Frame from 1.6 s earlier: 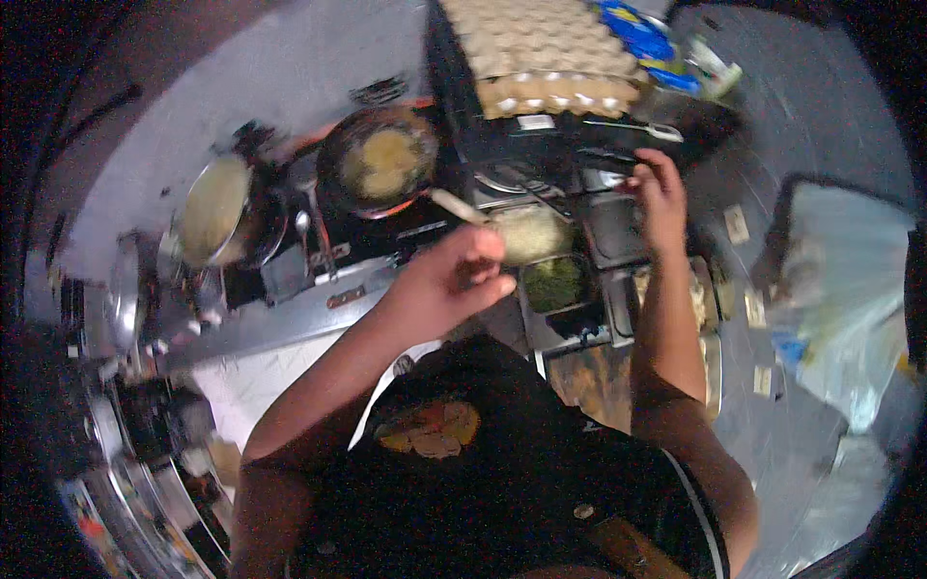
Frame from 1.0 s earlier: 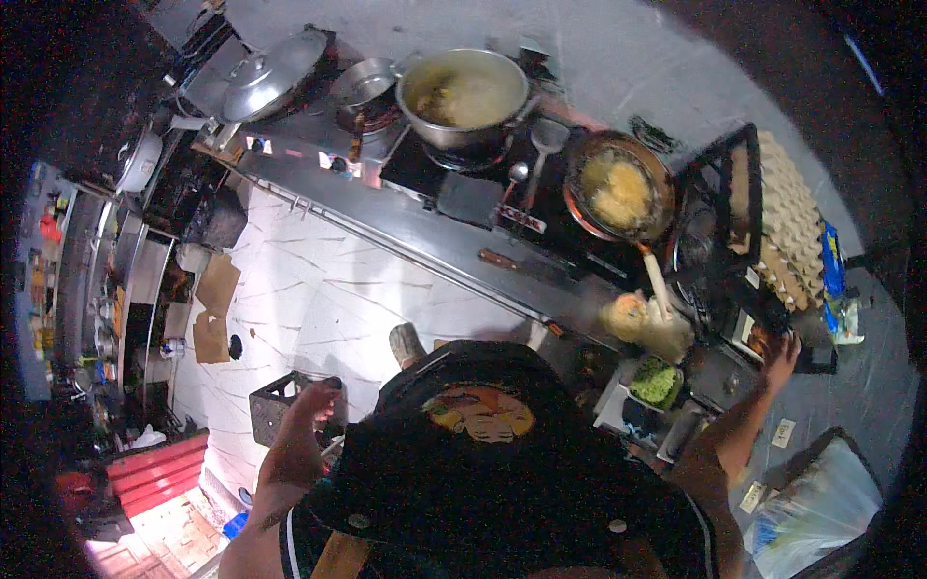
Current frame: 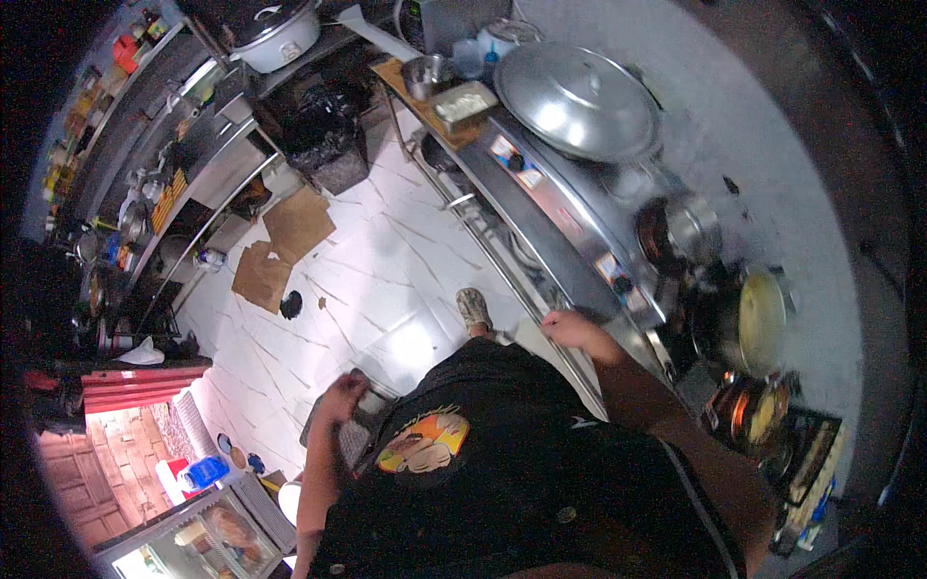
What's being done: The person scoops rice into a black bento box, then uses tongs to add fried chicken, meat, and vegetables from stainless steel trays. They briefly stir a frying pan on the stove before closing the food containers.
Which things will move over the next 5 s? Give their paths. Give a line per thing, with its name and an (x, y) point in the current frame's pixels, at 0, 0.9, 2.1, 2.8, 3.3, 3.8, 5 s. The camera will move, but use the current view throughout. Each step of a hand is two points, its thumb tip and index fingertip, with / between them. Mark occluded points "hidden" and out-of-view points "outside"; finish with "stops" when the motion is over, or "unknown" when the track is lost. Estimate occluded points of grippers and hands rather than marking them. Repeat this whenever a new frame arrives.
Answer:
black bento box: hidden outside outside outside (233, 43) (175, 101) (167, 192)
clear plastic bento lid: hidden outside outside outside (227, 40) (167, 98) (164, 187)
stainless steel tray lid: (232, 113) (232, 113) (232, 113) (232, 113) (232, 113) (232, 113) (254, 91)
left hand: (364, 385)/(361, 382) (251, 338)/(259, 337) (230, 174)/(235, 176) (237, 161)/(241, 165) (205, 65)/(230, 53) (152, 132)/(178, 104) (145, 213)/(159, 201)
right hand: (540, 330)/(544, 332) (452, 227)/(452, 225) outside outside (257, 45)/(250, 41) (192, 97)/(188, 90) (258, 78)/(267, 76)

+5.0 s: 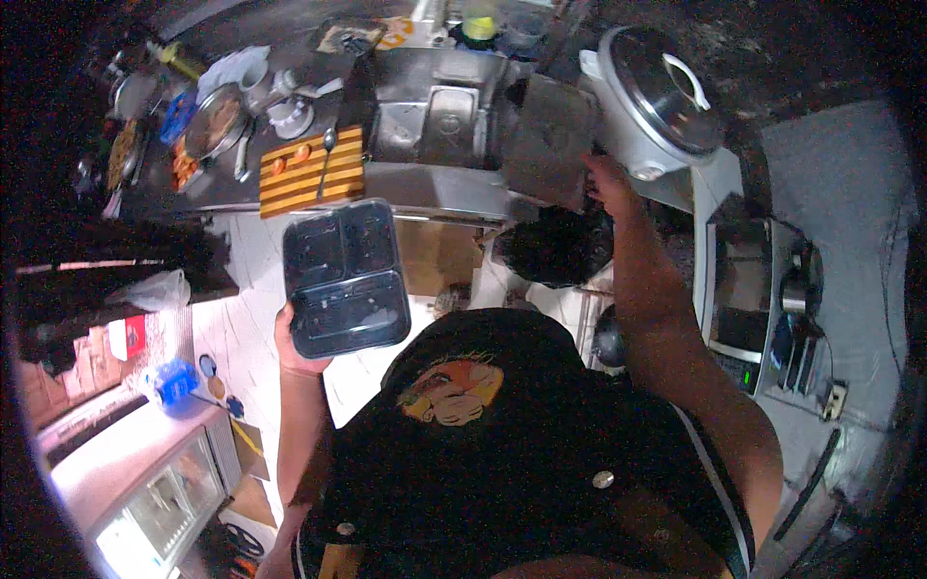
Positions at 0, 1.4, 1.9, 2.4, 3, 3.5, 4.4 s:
black bento box: (345, 281) (333, 334) (400, 282) (445, 316) (439, 335) (445, 359) (522, 229)
clear plastic bento lid: (345, 278) (335, 343) (401, 275) (453, 314) (514, 179) (504, 173) (504, 173)
stainless steel tray lid: (550, 140) (397, 129) (395, 119) stops
rice cooker lid with white handle: (666, 90) (666, 90) (666, 90) (666, 90) (666, 90) (666, 90) (738, 138)
left hand: (283, 304)/(317, 279) (285, 388)/(300, 366) (332, 310)/(373, 281) (382, 332)/(426, 311) (400, 354)/(418, 337) (416, 391)/(423, 368) (500, 251)/(507, 236)
right hand: (585, 158)/(589, 155) (409, 138)/(412, 139) (433, 288)/(419, 259) (475, 379)/(475, 363) (559, 173)/(555, 173) (605, 135)/(598, 132) (748, 134)/(750, 131)

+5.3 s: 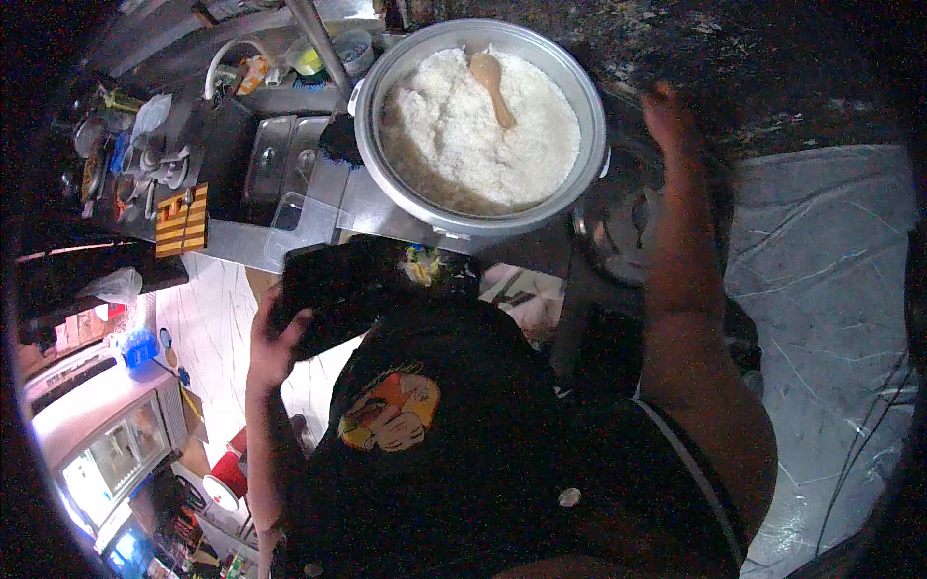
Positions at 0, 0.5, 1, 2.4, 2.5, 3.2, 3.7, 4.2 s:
black bento box: (340, 289) (461, 289) (499, 271) (431, 246) (423, 245) (436, 237) (432, 216) (402, 203)
wooden rice paddle: (492, 88) (485, 68) (567, 110) (557, 143) (557, 142) (535, 122) (432, 212) (462, 200)
portion of white rice: hidden hidden hidden (540, 169) (539, 171) (492, 134) (435, 236) (429, 242)
left hand: (307, 317)/(296, 284) (434, 306)/(445, 268) (471, 276)/(481, 240) (400, 259)/(398, 225) (392, 257)/(389, 223) (393, 222)/(418, 224) (382, 207)/(413, 210) (358, 209)/(391, 207)
right hand: (642, 95)/(648, 90) (503, 89)/(505, 64) (590, 105)/(574, 102) (578, 160)/(578, 158) (579, 161)/(581, 159) (544, 142)/(542, 146) (476, 208)/(438, 198) (531, 213)/(481, 188)

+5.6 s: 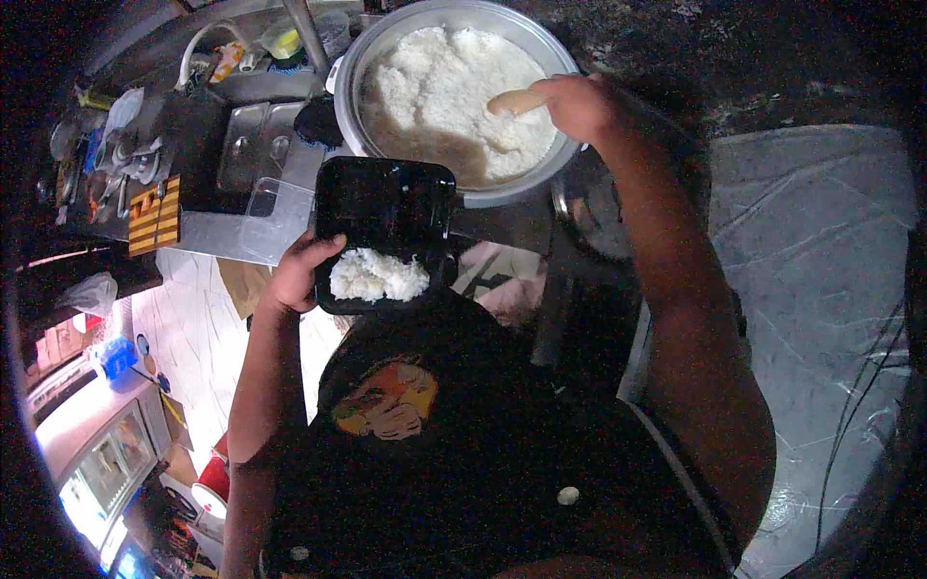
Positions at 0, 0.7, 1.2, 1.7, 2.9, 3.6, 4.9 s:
black bento box: (384, 234) (359, 226) (355, 224) (393, 200) (333, 211) (182, 307) (171, 344)
wooden rice paddle: (519, 101) (518, 152) (544, 156) (506, 188) (388, 250) (215, 350) (176, 417)
portion of white rice: (378, 275) (373, 269) (376, 262) (413, 234) (353, 257) (211, 330) (193, 361)
left hand: (340, 238)/(351, 221) (315, 234)/(339, 228) (306, 242)/(339, 232) (339, 209)/(378, 198) (269, 240)/(323, 222) (163, 342)/(192, 315) (153, 376)/(180, 349)
right hand: (549, 100)/(534, 94) (537, 151)/(517, 145) (556, 165)/(545, 156) (530, 202)/(502, 173) (479, 248)/(417, 228) (264, 359)/(226, 346) (199, 421)/(178, 410)

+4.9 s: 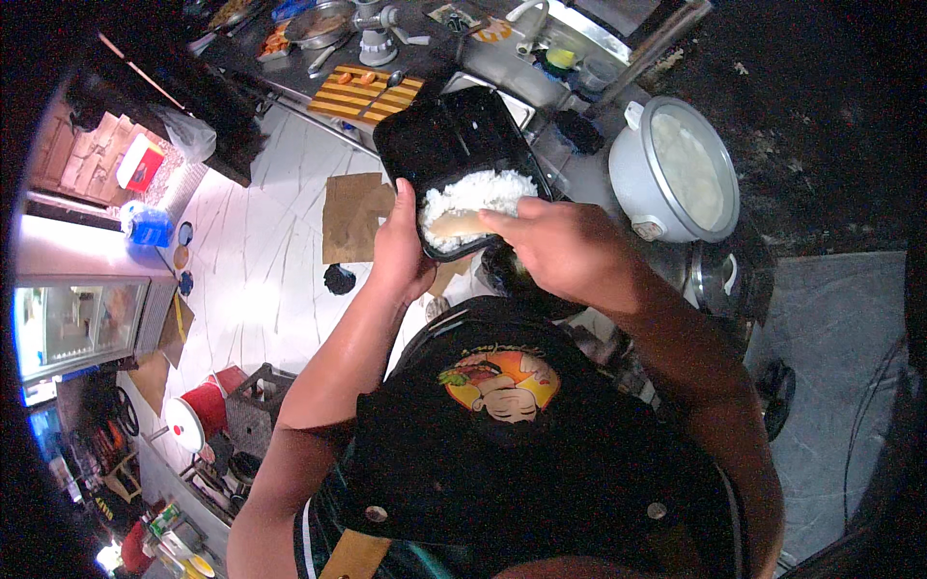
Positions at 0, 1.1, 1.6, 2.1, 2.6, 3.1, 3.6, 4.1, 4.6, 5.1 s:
black bento box: (462, 169) (448, 174) (447, 179) (448, 178) (437, 177) (440, 180) (435, 185) (440, 196) stops
wooden rice paddle: (463, 224) (476, 228) (466, 220) (469, 218) (504, 200) (503, 197) (482, 230) (497, 223) (473, 230) (476, 212)
portion of white rice: (477, 201) (469, 205) (467, 210) (466, 214) (453, 213) (458, 215) (452, 217) (453, 226) stops
left hand: (400, 182)/(441, 187) (395, 183)/(426, 184) (396, 190)/(427, 192) (391, 190)/(426, 194) (396, 200)/(426, 195) (403, 205)/(424, 202) (396, 206)/(418, 205) (396, 205)/(427, 205) (388, 203)/(428, 204) (389, 201)/(432, 205)
right hand: (527, 238)/(492, 214) (533, 241)/(498, 220) (528, 237)/(488, 215) (523, 234)/(495, 212) (562, 230)/(538, 198) (552, 225)/(530, 196) (539, 242)/(512, 221) (552, 233)/(526, 214) (528, 238)/(502, 215) (527, 232)/(499, 208)

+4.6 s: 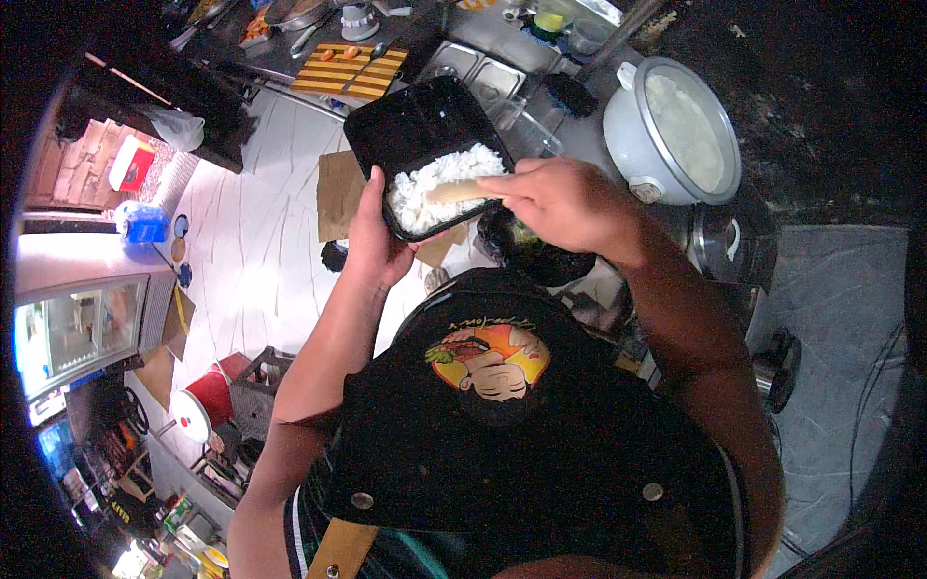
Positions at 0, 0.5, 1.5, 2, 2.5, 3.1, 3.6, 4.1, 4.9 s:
black bento box: (429, 158) (432, 158) (422, 161) (429, 159) (441, 162) (482, 151) (595, 143) (617, 157) (595, 148)
wooden rice paddle: (462, 191) (465, 172) (488, 168) (483, 176) (489, 208) (595, 129) (687, 129) (688, 148) (688, 148)
portion of white rice: (443, 187) (448, 192) (444, 192) (448, 190) (456, 190) (495, 180) (601, 181) (619, 190) (601, 183)
left hand: (373, 169)/(416, 168) (374, 167)/(420, 169) (373, 178)/(412, 174) (377, 178)/(416, 177) (384, 170)/(428, 172) (419, 155)/(460, 157) (555, 133)/(562, 145) (589, 143)/(578, 153) (559, 142)/(565, 153)
right hand: (519, 197)/(491, 174) (519, 190)/(488, 167) (544, 194)/(519, 165) (534, 201)/(514, 173) (550, 218)/(521, 197) (662, 172)/(644, 142) (708, 135)/(707, 124) (644, 125)/(646, 119) (712, 138)/(708, 129)

